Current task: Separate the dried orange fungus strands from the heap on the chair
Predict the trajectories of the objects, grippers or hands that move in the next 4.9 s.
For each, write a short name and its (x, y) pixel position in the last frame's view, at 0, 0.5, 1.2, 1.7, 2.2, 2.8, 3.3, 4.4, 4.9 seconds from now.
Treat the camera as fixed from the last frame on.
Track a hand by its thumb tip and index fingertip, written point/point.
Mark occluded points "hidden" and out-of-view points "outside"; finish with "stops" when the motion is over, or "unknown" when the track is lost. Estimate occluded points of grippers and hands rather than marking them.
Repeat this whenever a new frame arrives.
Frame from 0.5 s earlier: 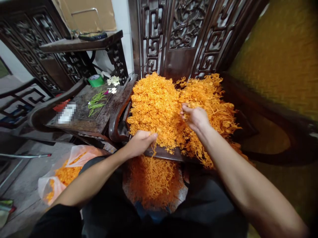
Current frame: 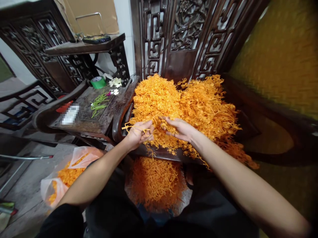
small orange fungus sprig: (143, 130) (146, 135) (149, 143) (149, 140) (145, 140) (139, 144) (139, 163) hidden hidden
right hand: (165, 118)/(163, 119) (166, 120)/(172, 121) (163, 113)/(172, 113) (149, 137)/(150, 134) (156, 117)/(163, 121) (150, 110)/(154, 111) (142, 119)/(145, 107) (192, 124)/(191, 113) (223, 153)/(225, 146)

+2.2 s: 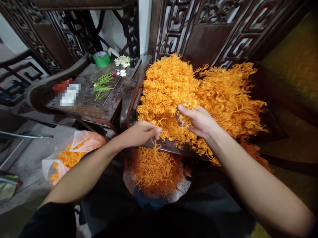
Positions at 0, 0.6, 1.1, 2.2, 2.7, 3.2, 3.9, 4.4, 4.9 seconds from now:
small orange fungus sprig: (157, 132) (150, 136) (148, 156) hidden hidden hidden hidden hidden hidden
long branching orange fungus bunch: hidden hidden hidden hidden hidden (224, 157) (317, 149) outside outside
left hand: (162, 129)/(158, 140) (156, 133)/(148, 143) (151, 139)/(146, 145) (172, 167)/(171, 158) (167, 170)/(172, 160) (201, 166)/(201, 164) (235, 156)/(237, 149) (241, 152)/(239, 145) (237, 165)/(238, 155)
right hand: (176, 107)/(181, 112) (166, 97)/(168, 100) (151, 108)/(156, 94) (225, 119)/(222, 105) (237, 153)/(240, 146) (225, 155)/(223, 151) outside unknown

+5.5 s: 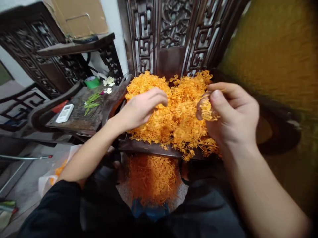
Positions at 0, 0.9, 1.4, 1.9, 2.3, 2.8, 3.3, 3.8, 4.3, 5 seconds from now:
long branching orange fungus bunch: (207, 111) (144, 141) (145, 141) (140, 143) (140, 146) (128, 160) (133, 162) (130, 158) (123, 162) (122, 164)
left hand: (160, 107)/(165, 107) (147, 130)/(152, 140) (142, 125)/(148, 131) (141, 125)/(143, 140) (145, 130)/(146, 143) (144, 136)/(140, 150) (148, 143)/(139, 156) (143, 143)/(135, 155) (142, 149)/(130, 156) (138, 151)/(124, 155)
right hand: (210, 93)/(209, 88) (149, 122)/(150, 110) (145, 121)/(146, 119) (141, 133)/(141, 119) (144, 130)/(142, 123) (166, 112)/(171, 111) unknown

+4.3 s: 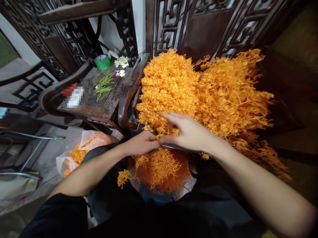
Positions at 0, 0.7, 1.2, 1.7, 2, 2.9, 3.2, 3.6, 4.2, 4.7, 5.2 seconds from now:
long branching orange fungus bunch: (143, 157) (141, 159) (144, 150) (149, 132) (156, 134) (159, 162) (154, 168) (158, 165) (160, 129) (172, 128) (167, 132)
left hand: (165, 145)/(150, 152) (159, 146)/(144, 150) (159, 130)/(154, 143) (162, 116)/(160, 124) (166, 120)/(157, 131) (163, 165)/(155, 163) (155, 169)/(154, 172) (165, 161)/(162, 161) (165, 116)/(160, 116) (179, 133)/(167, 124) (179, 132)/(171, 139)
right hand: (158, 136)/(158, 115) (194, 87)/(203, 95) (182, 102)/(186, 101) (162, 114)/(159, 107) (173, 100)/(175, 96) unknown

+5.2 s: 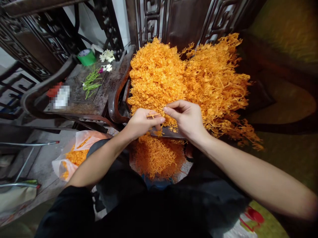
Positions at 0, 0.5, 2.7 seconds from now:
long branching orange fungus bunch: (157, 120) (136, 115) (141, 132)
left hand: (168, 119)/(161, 126) (148, 101)/(148, 105) (145, 108)/(140, 114)
right hand: (160, 110)/(163, 110) (180, 91)/(188, 89) (189, 71)/(190, 83)

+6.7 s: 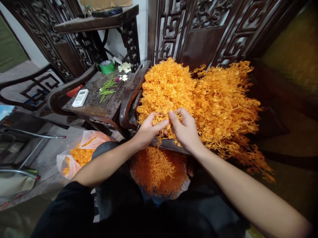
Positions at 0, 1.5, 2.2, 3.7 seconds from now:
long branching orange fungus bunch: (162, 126) hidden (158, 119) (161, 129)
right hand: (168, 112)/(169, 119) (160, 171)/(170, 171) (199, 108)/(189, 117) (181, 114)/(180, 117)

